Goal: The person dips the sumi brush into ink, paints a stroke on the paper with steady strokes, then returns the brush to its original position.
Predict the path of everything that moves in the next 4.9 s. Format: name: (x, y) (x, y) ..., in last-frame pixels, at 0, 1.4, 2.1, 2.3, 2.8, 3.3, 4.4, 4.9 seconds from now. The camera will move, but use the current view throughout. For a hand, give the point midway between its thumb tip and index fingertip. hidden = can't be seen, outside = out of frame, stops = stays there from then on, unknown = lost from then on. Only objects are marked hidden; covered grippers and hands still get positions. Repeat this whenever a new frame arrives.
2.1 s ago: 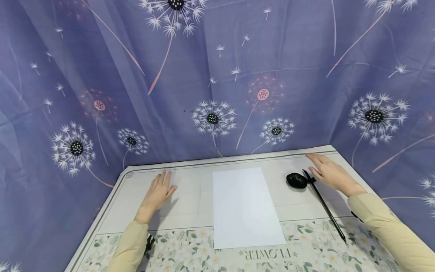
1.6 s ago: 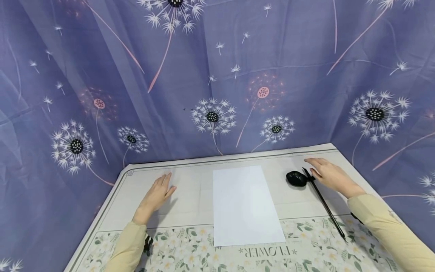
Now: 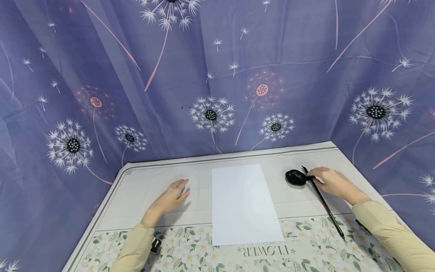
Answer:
dark sumi calligraphy brush: (323, 200) (323, 200) (323, 200) (323, 200) (322, 201) (322, 201) (313, 198) (306, 193)
left hand: (191, 186) (206, 196) (215, 203) (217, 205) (219, 208) stops
right hand: (314, 177) (316, 184) (318, 189) (318, 190) (317, 192) (320, 195) (316, 193) (307, 186)

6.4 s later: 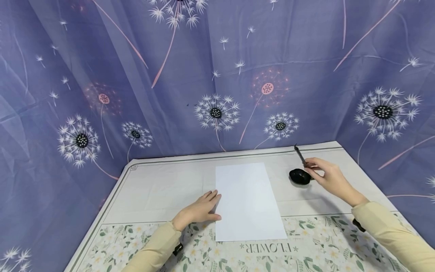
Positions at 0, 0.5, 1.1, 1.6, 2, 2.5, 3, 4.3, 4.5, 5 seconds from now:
dark sumi calligraphy brush: (303, 161) (312, 153) (316, 152) (322, 153) (318, 153) (315, 153) (317, 148) (321, 144) (319, 143) (316, 141)
right hand: (308, 166) (310, 160) (313, 160) (318, 162) (315, 160) (312, 158) (315, 154) (318, 148) (317, 149) (312, 147)

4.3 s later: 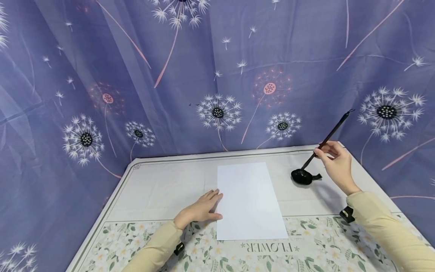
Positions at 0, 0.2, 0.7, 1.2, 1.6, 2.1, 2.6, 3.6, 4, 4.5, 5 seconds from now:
dark sumi calligraphy brush: (323, 144) (321, 143) (318, 141) (313, 140) (312, 140) (310, 140) (306, 139) (302, 139) (298, 139) (296, 139) (292, 140)
right hand: (320, 148) (319, 149) (314, 147) (310, 147) (308, 146) (305, 145) (302, 145) (296, 145) (294, 145) (292, 145) (288, 145)

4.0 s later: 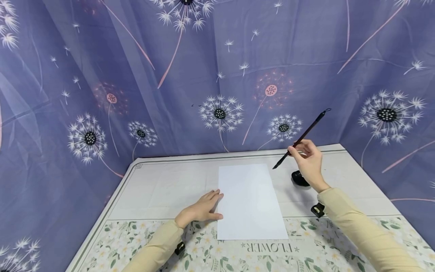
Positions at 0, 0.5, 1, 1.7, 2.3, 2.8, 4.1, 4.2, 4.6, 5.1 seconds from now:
dark sumi calligraphy brush: (299, 141) (297, 140) (293, 141) (288, 141) (283, 143) (280, 145) (270, 147) stops
right hand: (295, 146) (292, 146) (289, 146) (283, 147) (279, 149) (277, 151) (267, 153) (266, 153) stops

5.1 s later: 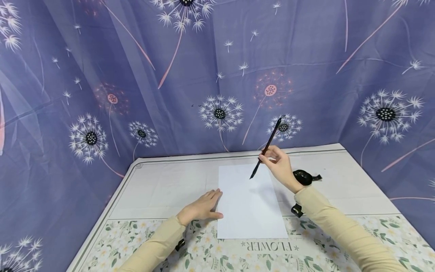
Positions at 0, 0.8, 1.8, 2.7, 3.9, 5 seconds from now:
dark sumi calligraphy brush: (266, 147) (261, 149) (254, 155) (250, 159) (243, 164) (243, 165)
right hand: (264, 155) (258, 155) (252, 160) (247, 166) (240, 170) (241, 172)

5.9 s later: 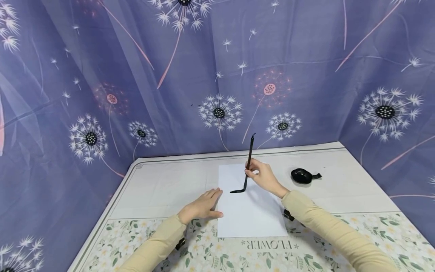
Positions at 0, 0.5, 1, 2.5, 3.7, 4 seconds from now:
dark sumi calligraphy brush: (249, 162) (254, 162) (255, 161) (253, 163) (274, 141) (276, 142)
right hand: (247, 170) (252, 169) (255, 169) (255, 169) (269, 149) (271, 150)

